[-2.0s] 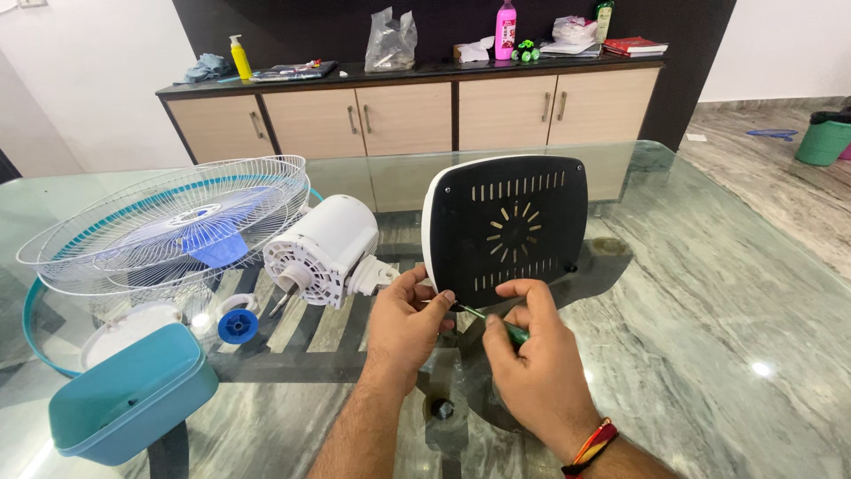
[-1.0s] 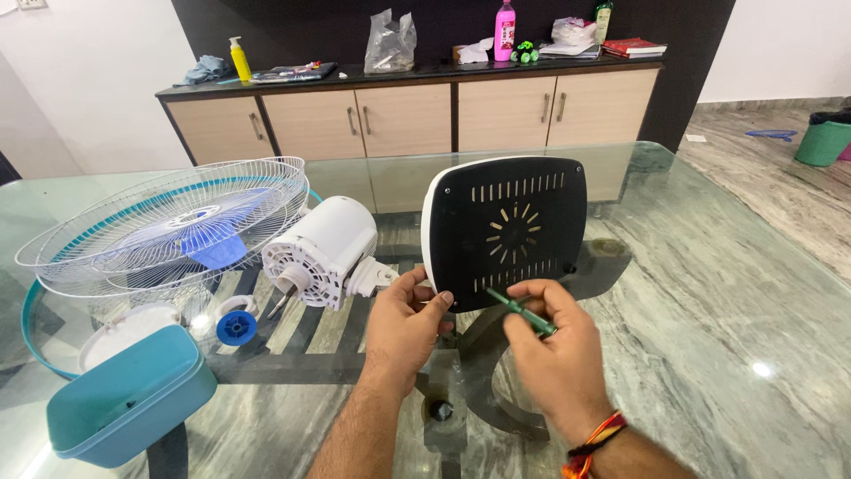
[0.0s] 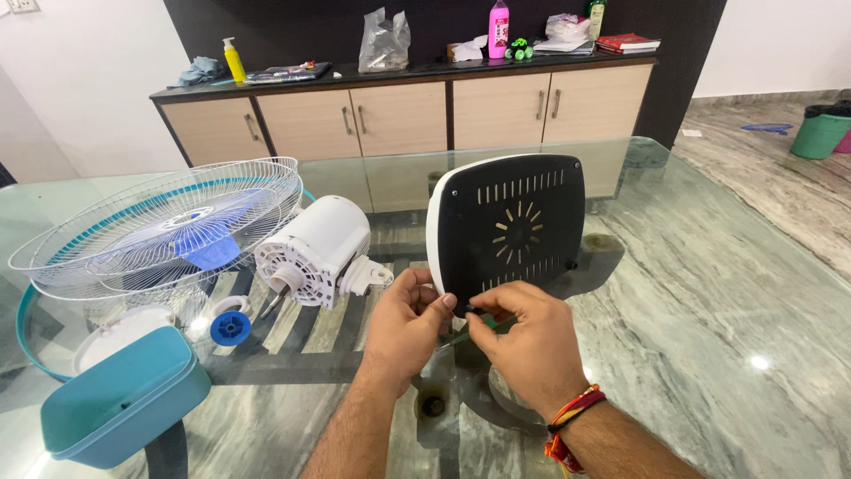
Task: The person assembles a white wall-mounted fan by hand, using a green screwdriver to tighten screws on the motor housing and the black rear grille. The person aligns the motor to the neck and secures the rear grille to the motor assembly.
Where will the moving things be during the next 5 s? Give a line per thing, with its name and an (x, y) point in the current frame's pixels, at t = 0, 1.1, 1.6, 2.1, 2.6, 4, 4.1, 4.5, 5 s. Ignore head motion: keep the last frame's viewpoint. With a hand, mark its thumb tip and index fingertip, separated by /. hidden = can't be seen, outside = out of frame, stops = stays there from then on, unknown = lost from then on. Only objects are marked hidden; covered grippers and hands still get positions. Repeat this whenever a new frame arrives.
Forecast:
black and white vented fan base: (512, 232) (491, 226) (491, 226) (496, 228) (456, 218) stops
green screwdriver: (484, 326) (483, 333) (503, 334) (571, 262) (527, 285) (498, 336) stops
left hand: (452, 295)/(447, 282) (482, 307)/(484, 296) (389, 312)/(383, 299) (444, 287)/(414, 253) (417, 264)/(393, 238) (444, 288)/(433, 273) stops
right hand: (471, 319)/(475, 304) (485, 313)/(488, 300) (501, 342)/(500, 330) (576, 268)/(567, 272) (533, 294)/(533, 296) (484, 330)/(489, 335) (482, 327)/(490, 336) (486, 322)/(491, 338) (480, 320)/(483, 339)

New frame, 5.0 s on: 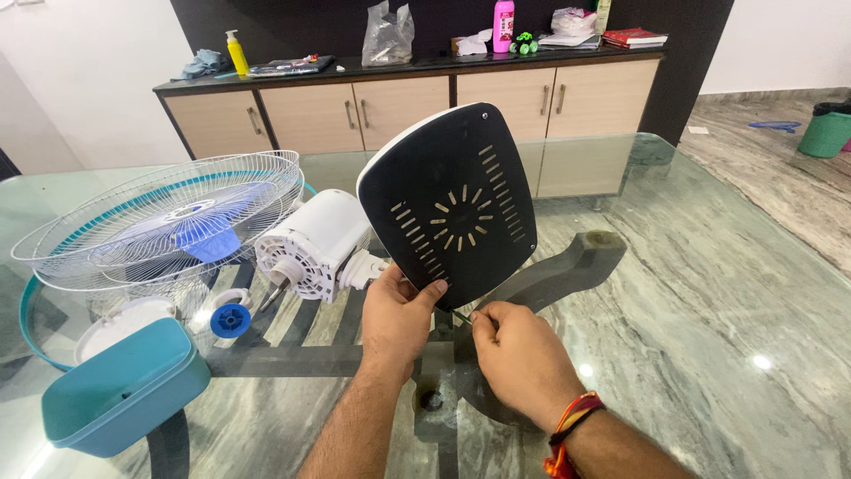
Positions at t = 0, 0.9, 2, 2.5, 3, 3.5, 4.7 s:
right hand: (474, 315)/(477, 334) (467, 334)/(463, 321) (470, 331)/(495, 362) (482, 314)/(481, 318) (481, 314)/(494, 355) (470, 330)/(486, 341) (468, 315)/(489, 336)

